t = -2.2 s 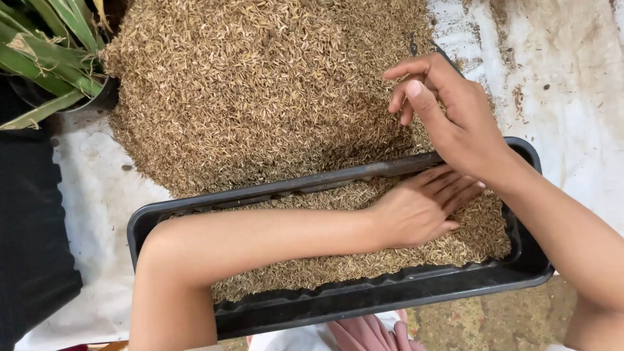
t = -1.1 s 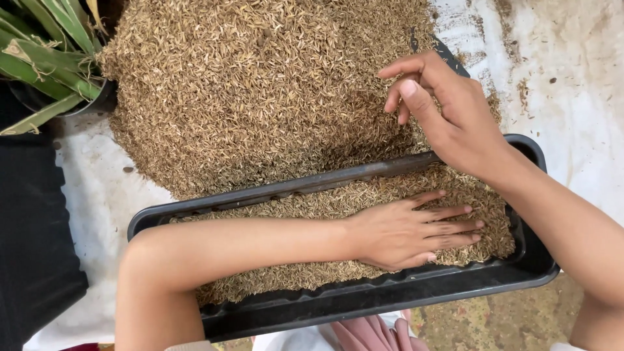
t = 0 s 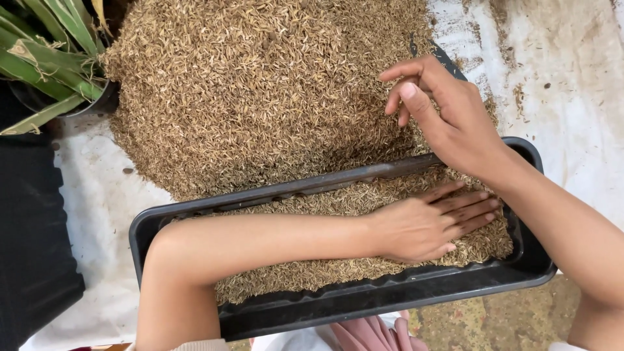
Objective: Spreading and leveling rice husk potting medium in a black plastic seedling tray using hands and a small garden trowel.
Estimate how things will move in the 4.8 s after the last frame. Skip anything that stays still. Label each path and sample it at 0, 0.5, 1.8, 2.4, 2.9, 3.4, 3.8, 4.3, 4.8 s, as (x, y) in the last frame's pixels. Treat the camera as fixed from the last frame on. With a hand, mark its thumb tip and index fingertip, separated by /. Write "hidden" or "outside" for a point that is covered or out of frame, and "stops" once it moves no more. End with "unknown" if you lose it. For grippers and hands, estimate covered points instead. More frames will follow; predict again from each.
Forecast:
left hand: (456, 245)/(491, 212) (458, 241)/(486, 203) (459, 266)/(500, 251) (456, 276)/(499, 252) (432, 279)/(474, 249) (410, 267)/(445, 234) (408, 250)/(440, 215) (399, 273)/(435, 244) (398, 250)/(431, 217)

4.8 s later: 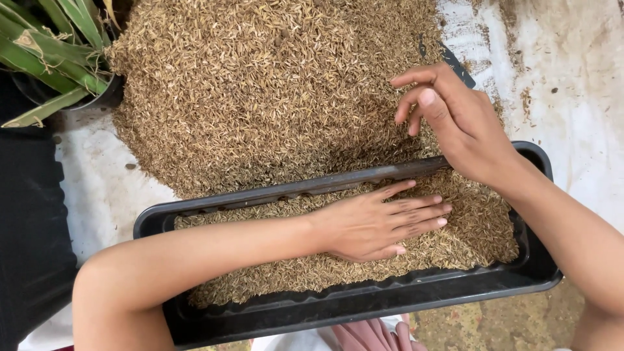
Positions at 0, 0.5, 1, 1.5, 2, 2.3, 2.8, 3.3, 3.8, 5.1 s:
left hand: (406, 252)/(440, 220) (406, 257)/(442, 227) (398, 272)/(436, 252) (397, 275)/(435, 253) (405, 249)/(437, 217) (408, 244)/(437, 209) (442, 235)/(462, 193) (469, 227)/(482, 190) (468, 265)/(513, 244) (381, 286)/(424, 262)
right hand: (421, 94)/(395, 82) (421, 92)/(395, 82) (428, 92)/(401, 82) (427, 93)/(399, 83) (429, 93)/(399, 81) (428, 93)/(399, 80) (432, 92)/(400, 79) (440, 88)/(407, 76) (441, 89)/(407, 76) (432, 96)/(402, 82)

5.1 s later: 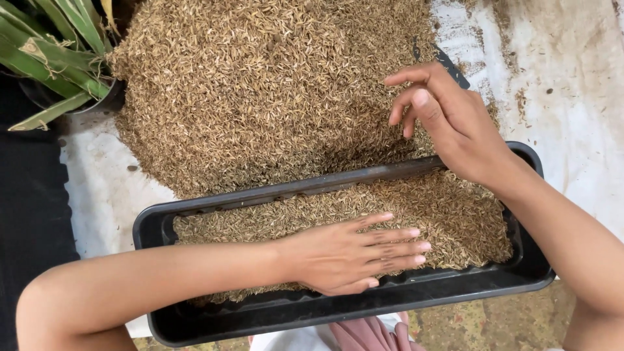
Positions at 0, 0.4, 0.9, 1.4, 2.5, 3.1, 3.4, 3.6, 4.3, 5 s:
left hand: (375, 283)/(417, 259) (362, 275)/(399, 247) (358, 257)/(394, 231) (354, 239)/(341, 239) (322, 126)/(342, 118) (332, 135)/(350, 132) (334, 139)/(352, 137) (332, 141)/(350, 137) (341, 193)/(361, 189) (334, 170)/(354, 172)
right hand: (415, 94)/(388, 82) (409, 99)/(383, 86) (407, 99)/(383, 88) (419, 92)/(403, 80) (234, 284)/(214, 241) (225, 316)/(196, 295) (232, 313)/(201, 289) (237, 309)/(203, 289) (277, 287)/(245, 260) (274, 280)/(242, 242)

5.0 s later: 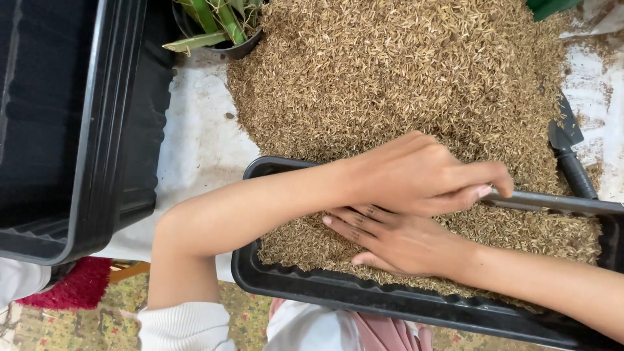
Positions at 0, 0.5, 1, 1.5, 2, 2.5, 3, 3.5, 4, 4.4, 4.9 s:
small black garden trowel: (563, 141) (563, 141) (563, 141) (563, 141) (563, 141) (584, 133) outside (580, 143) (574, 141) (580, 139) (582, 138)
left hand: (480, 180)/(497, 188) (476, 151)/(503, 154) (477, 157)/(501, 160) (476, 153)/(502, 157) (469, 140)/(503, 143) (477, 146)/(507, 150) (477, 151)/(507, 155) (480, 145)/(512, 150) stops
right hand: (354, 260)/(332, 215) (344, 256)/(322, 213) (346, 266)/(326, 218) (349, 268)/(330, 218) (617, 150)/outside (592, 172)/(607, 167) outside (570, 155)/(580, 143) (564, 145)/(572, 133) (566, 145)/(573, 131) (564, 140)/(573, 129)

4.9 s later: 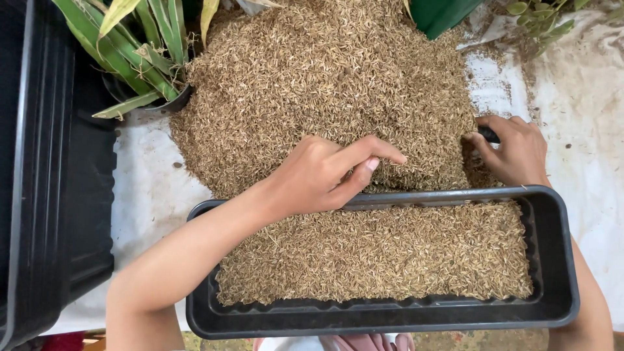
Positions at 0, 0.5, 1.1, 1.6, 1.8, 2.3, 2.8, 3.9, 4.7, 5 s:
small black garden trowel: (480, 131) (482, 130) (485, 125) (492, 122) (497, 120) (503, 121) (508, 128) (359, 238) (315, 245) (345, 243)
left hand: (374, 157)/(396, 157) (372, 158)/(397, 156) (374, 158)/(398, 157) (374, 159)/(397, 156) (374, 160)/(398, 158) (372, 157)/(397, 155) (372, 156)/(394, 156) (343, 131)/(362, 127) (347, 135)/(364, 132) (349, 141)/(365, 136)
right hand: (473, 134)/(478, 123) (477, 135)/(486, 122) (488, 130)/(499, 119) (498, 129)/(510, 117) (505, 128)/(519, 115) (513, 131)/(530, 115) (520, 138)/(537, 120) (393, 243)/(391, 220) (357, 247)/(362, 227) (398, 248)/(400, 225)

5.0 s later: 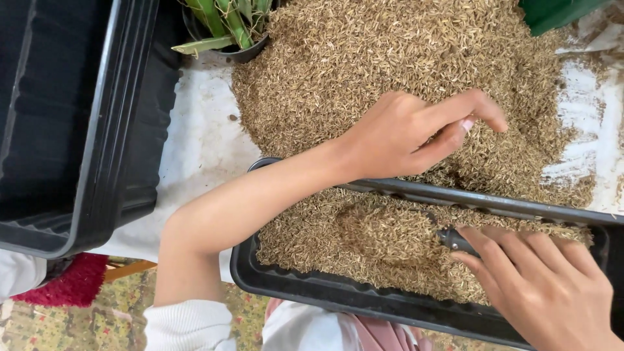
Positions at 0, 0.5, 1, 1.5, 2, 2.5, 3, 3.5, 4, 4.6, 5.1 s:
small black garden trowel: (425, 234) (494, 223) outside (567, 114) (582, 124) (593, 122) (609, 127) (610, 148) (527, 234) (525, 247) outside
right hand: (469, 251)/(478, 228) (539, 255)/(561, 216) outside (566, 119)/(573, 106) (580, 130)/(588, 121) (602, 136)/(615, 122) (622, 144)/outside outside (556, 257)/(555, 226) (589, 277)/(589, 244) outside

